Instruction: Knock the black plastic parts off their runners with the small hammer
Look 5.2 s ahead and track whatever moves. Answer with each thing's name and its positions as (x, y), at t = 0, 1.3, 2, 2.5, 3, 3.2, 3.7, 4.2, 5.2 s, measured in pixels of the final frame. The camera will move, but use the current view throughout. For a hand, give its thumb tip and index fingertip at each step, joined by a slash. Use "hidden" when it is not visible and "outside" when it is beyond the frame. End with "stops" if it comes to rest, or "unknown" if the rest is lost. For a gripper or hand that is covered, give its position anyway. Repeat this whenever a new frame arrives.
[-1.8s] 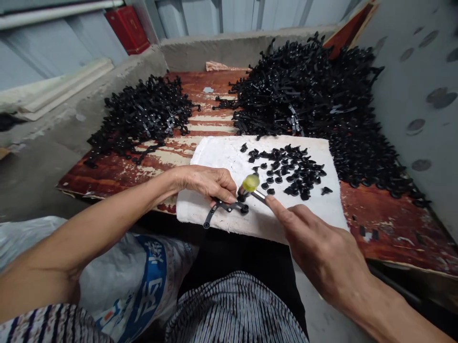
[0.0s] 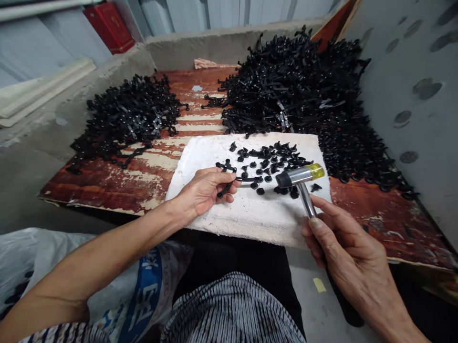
small hammer with yellow and black tips: (307, 200) (299, 180) (289, 181) (277, 187) (298, 190) stops
black plastic runner: (232, 178) (231, 179) (231, 179) (233, 180) (233, 188) (234, 188) (234, 187) (238, 194) (239, 195)
left hand: (235, 177)/(232, 177) (236, 178)/(229, 177) (236, 178)/(230, 178) (237, 178)/(234, 181) (228, 186)/(225, 187) (238, 188)/(232, 192) (244, 178)/(238, 186) (247, 188)/(241, 186) (249, 189)/(241, 184)
right hand: (310, 218)/(304, 197) (310, 211)/(291, 174) (314, 214)/(292, 176) (305, 217)/(281, 184) (307, 211)/(297, 185) (308, 209)/(300, 183) (311, 209)/(302, 184) (313, 209)/(303, 184) (311, 210)/(299, 184)

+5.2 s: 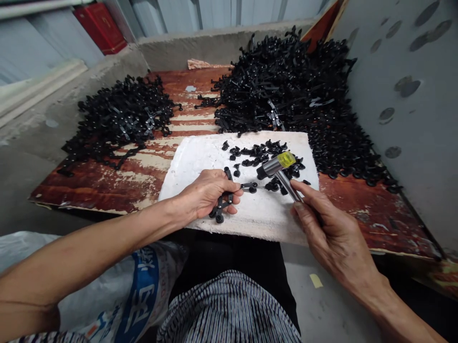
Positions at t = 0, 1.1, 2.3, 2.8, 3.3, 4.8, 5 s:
small hammer with yellow and black tips: (288, 187) (312, 190) hidden hidden hidden (290, 225) (290, 224)
black plastic runner: hidden hidden hidden (236, 85) (239, 146) (219, 189) (219, 189)
left hand: (240, 187)/(231, 182) (241, 188)/(231, 181) (248, 128)/(252, 128) (231, 86)/(231, 87) (234, 121)/(227, 122) (230, 173)/(226, 179) (231, 172)/(227, 179)
right hand: (298, 205)/(287, 181) (309, 219)/(293, 184) unknown

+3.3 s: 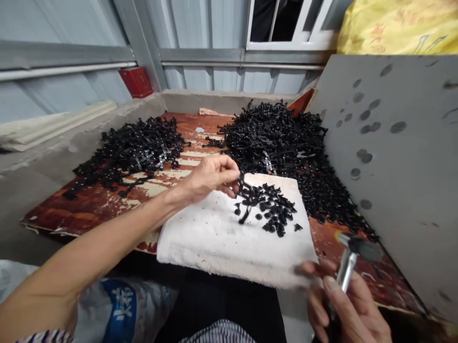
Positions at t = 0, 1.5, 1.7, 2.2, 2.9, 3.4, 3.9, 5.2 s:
small hammer with yellow and black tips: hidden (289, 271) (289, 270) (289, 268) (283, 248) (253, 210) stops
black plastic runner: (245, 193) (223, 227) (223, 227) (223, 226) stops
left hand: (242, 175)/(237, 174) (233, 211)/(230, 218) (234, 211)/(231, 218) (233, 211)/(230, 218) (233, 212)/(230, 219) (233, 212)/(229, 218) (232, 214)/(227, 221) (230, 216)/(226, 224)

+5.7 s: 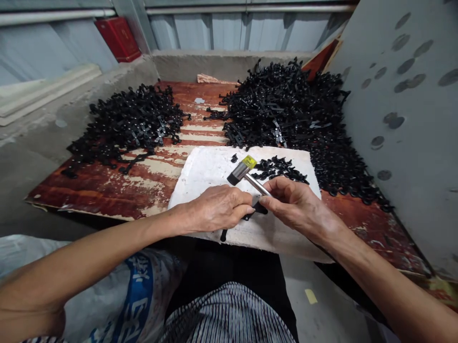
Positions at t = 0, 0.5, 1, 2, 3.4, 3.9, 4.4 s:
small hammer with yellow and black tips: (258, 187) (268, 176) (271, 177) (286, 198) (279, 177) (274, 161) (263, 172)
black plastic runner: (242, 215) (240, 196) (223, 184) (231, 173) stops
left hand: (250, 210)/(239, 220) (245, 189)/(234, 182) (224, 183)/(219, 184) (231, 174)/(226, 172) (232, 173)/(228, 172) unknown
right hand: (259, 197)/(261, 198) (262, 186)/(269, 188) (281, 186)/(269, 176) (289, 207)/(283, 198) (287, 194)/(276, 176) (286, 187)/(270, 160) (280, 190)/(264, 166)

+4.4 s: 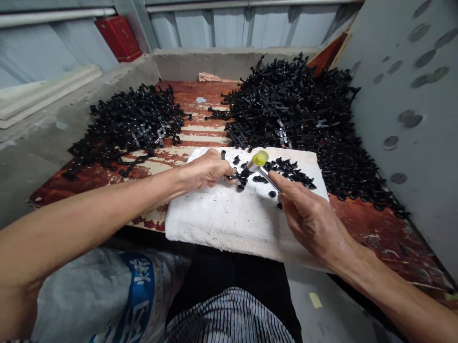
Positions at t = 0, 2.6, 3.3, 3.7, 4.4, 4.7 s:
small hammer with yellow and black tips: (268, 175) (260, 177) (318, 198) (316, 197) (314, 198) (306, 197)
black plastic runner: (234, 174) (234, 177) (248, 192) stops
left hand: (235, 175)/(232, 171) (236, 176)/(232, 174) (255, 181)/(244, 189) stops
right hand: (286, 195)/(268, 169) (284, 197)/(264, 172) (320, 212)/(313, 189) (320, 210)/(311, 188) (317, 212)/(310, 190) (309, 211)/(300, 189)

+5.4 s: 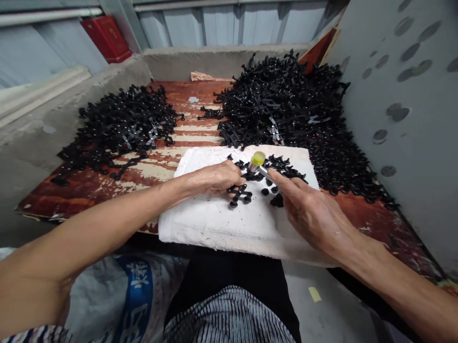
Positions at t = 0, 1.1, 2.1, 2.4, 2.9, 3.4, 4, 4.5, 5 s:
small hammer with yellow and black tips: hidden (285, 198) (315, 201) (315, 200) (304, 198) (331, 182) (329, 191) (326, 192) (331, 190)
black plastic runner: (237, 191) (263, 209) (255, 203) (256, 203) (254, 203) (253, 204) (232, 179) hidden hidden
left hand: (245, 184)/(237, 187) (264, 199)/(253, 213) (264, 199)/(251, 210) (266, 199)/(253, 209) (263, 198)/(251, 208) (263, 200)/(250, 209) (237, 174)/(228, 178) (215, 126)/(208, 122) (231, 125)/(229, 121)

